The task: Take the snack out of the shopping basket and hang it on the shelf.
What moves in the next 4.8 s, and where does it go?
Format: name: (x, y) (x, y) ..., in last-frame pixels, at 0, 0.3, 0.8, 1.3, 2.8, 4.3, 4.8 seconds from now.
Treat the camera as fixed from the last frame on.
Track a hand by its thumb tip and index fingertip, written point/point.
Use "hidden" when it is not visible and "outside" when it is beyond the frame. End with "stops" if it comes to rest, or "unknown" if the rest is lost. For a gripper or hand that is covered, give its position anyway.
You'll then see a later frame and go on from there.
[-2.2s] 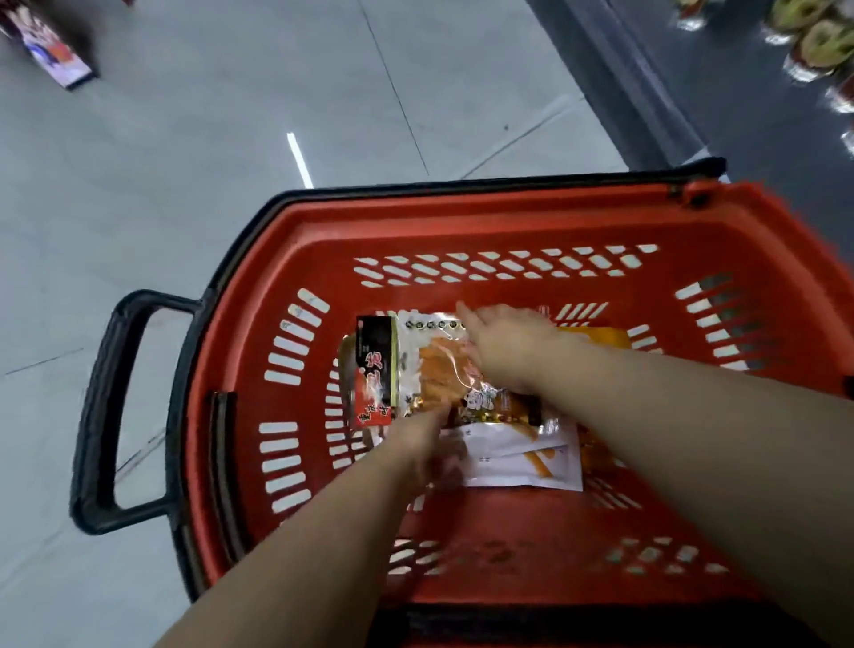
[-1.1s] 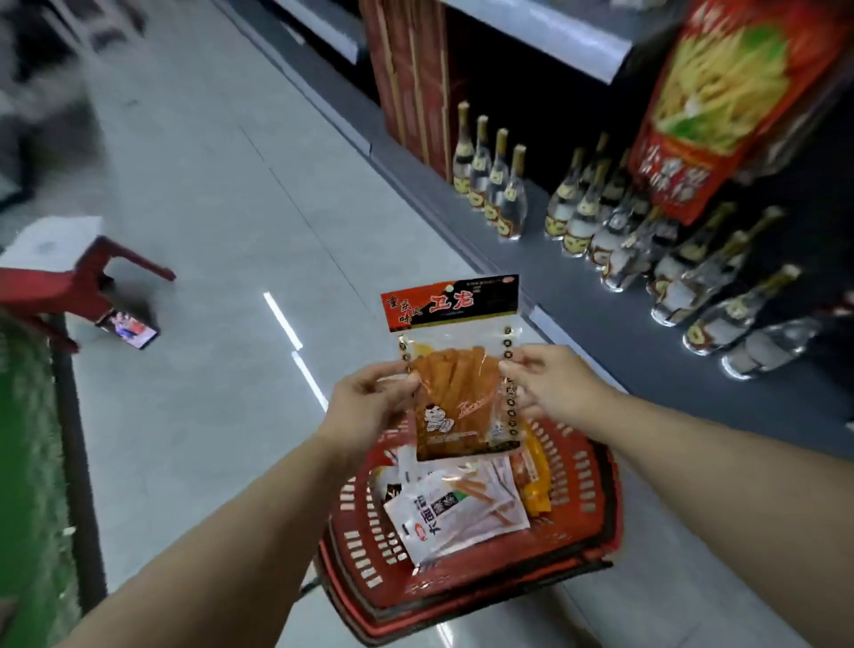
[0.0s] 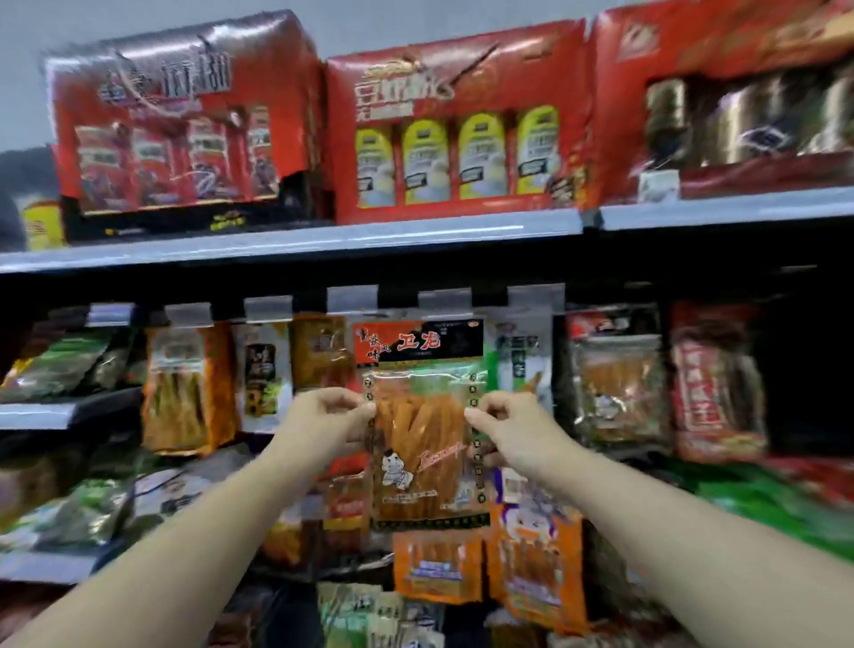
clear packet of orange spicy strips with red-black header: (424, 421) (613, 416) (658, 373) (648, 378) (649, 364) stops
left hand: (375, 407)/(373, 413) (576, 378)/(573, 383) (616, 322)/(616, 346) (608, 323)/(602, 348) (406, 474)/(393, 475) outside outside
right hand: (463, 408)/(469, 428) (660, 369)/(652, 374) (706, 315)/(712, 351) (688, 324)/(719, 349) (533, 453)/(527, 433) outside outside

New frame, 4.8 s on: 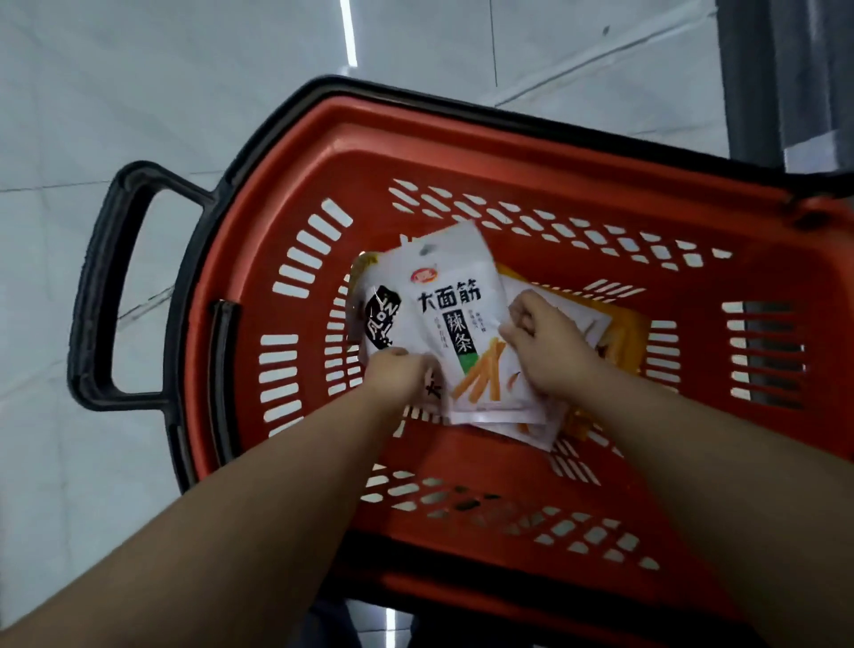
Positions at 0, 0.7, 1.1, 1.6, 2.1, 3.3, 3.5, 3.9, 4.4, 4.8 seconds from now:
white Weilong spicy gluten strip packet: (456, 327) (497, 336) (777, 91) hidden hidden hidden hidden hidden hidden hidden
left hand: (426, 362)/(420, 360) (488, 333)/(471, 337) unknown
right hand: (500, 321)/(512, 325) (573, 343)/(580, 391) unknown

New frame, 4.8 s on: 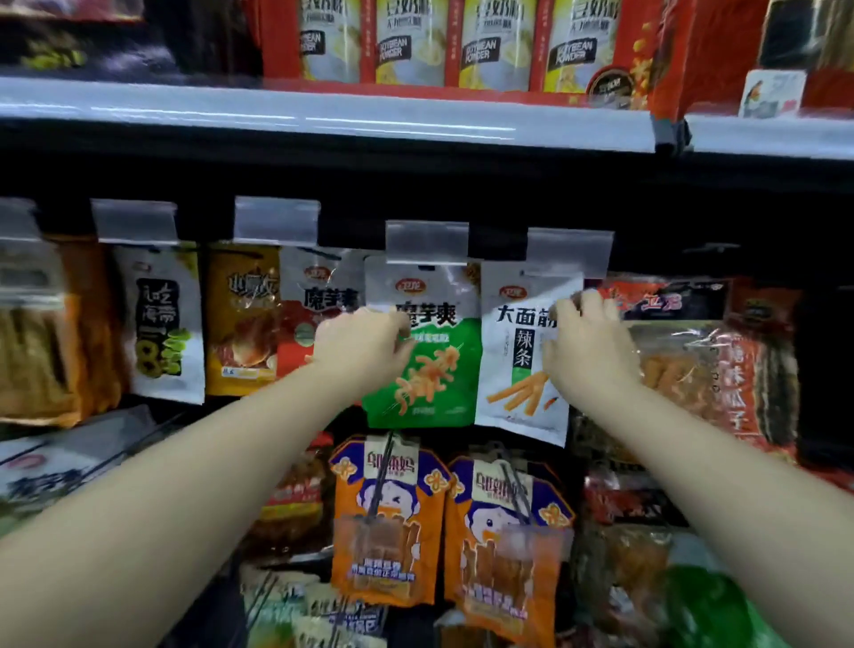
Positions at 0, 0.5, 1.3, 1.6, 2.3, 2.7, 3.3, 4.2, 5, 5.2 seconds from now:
white Weilong spicy gluten strip packet: outside outside outside outside outside outside outside (112, 597) (528, 401) (538, 385)
left hand: (419, 330)/(411, 323) outside unknown
right hand: (557, 337)/(561, 313) (126, 579)/(171, 538) outside outside outside outside outside (182, 498)/(237, 506) (573, 332)/(599, 371) (588, 319)/(611, 357)

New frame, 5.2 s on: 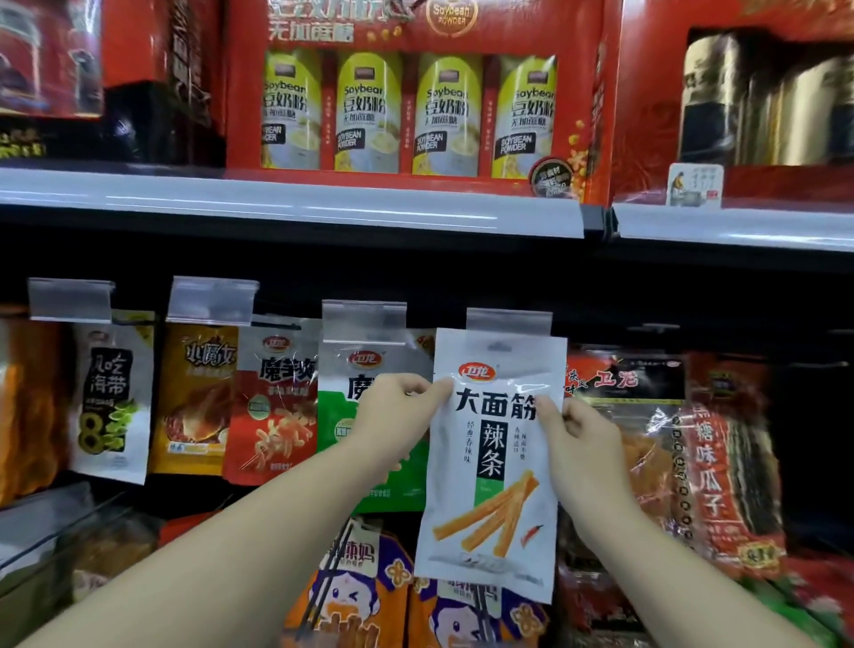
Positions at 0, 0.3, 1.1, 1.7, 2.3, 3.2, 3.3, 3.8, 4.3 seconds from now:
white Weilong spicy gluten strip packet: (492, 464) (503, 458) (521, 447) (485, 441) stops
left hand: (451, 372)/(443, 412) (453, 346)/(418, 388) (457, 341)/(446, 375) (403, 398)/(393, 404) outside unknown
right hand: (542, 393)/(565, 435) (542, 387)/(560, 424) (538, 377)/(555, 418) (515, 410)/(521, 385) outside/(35, 606) unknown

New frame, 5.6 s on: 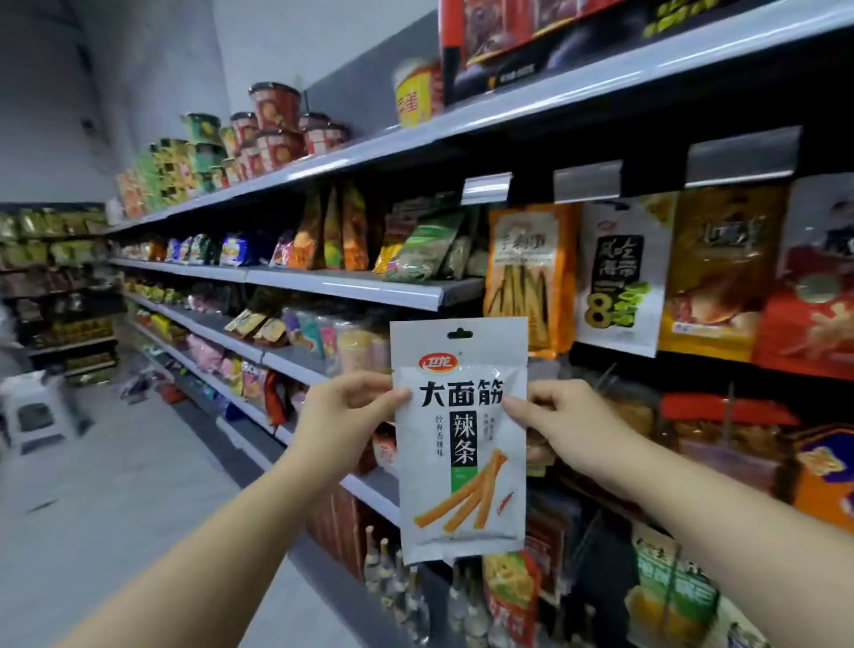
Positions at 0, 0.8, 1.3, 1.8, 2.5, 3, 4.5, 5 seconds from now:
white Weilong spicy gluten strip packet: (462, 438) outside outside outside outside hidden hidden hidden
left hand: (409, 393)/(409, 393) outside outside outside outside (601, 512)/(566, 514) outside outside
right hand: (503, 399)/(515, 429) outside unknown

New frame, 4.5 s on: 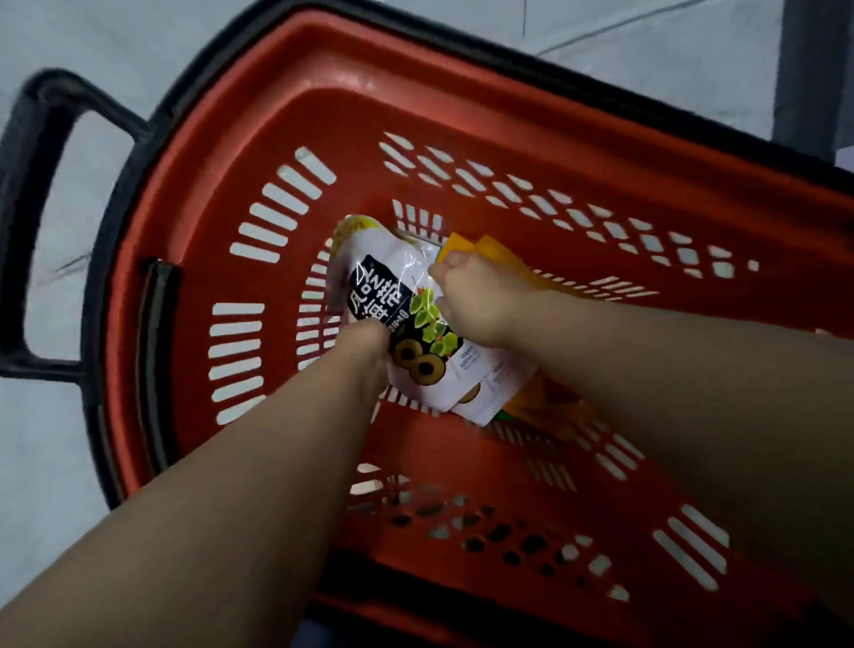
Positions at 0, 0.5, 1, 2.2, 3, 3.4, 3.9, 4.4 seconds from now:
white kelp snack packet with black label: (414, 318) (423, 313) (537, 316) hidden hidden hidden hidden hidden
left hand: (380, 330)/(382, 331) (370, 314)/(370, 321) (439, 256)/(441, 264) unknown
right hand: (444, 297)/(432, 272) (462, 283)/(474, 290) (626, 287)/(611, 308) unknown

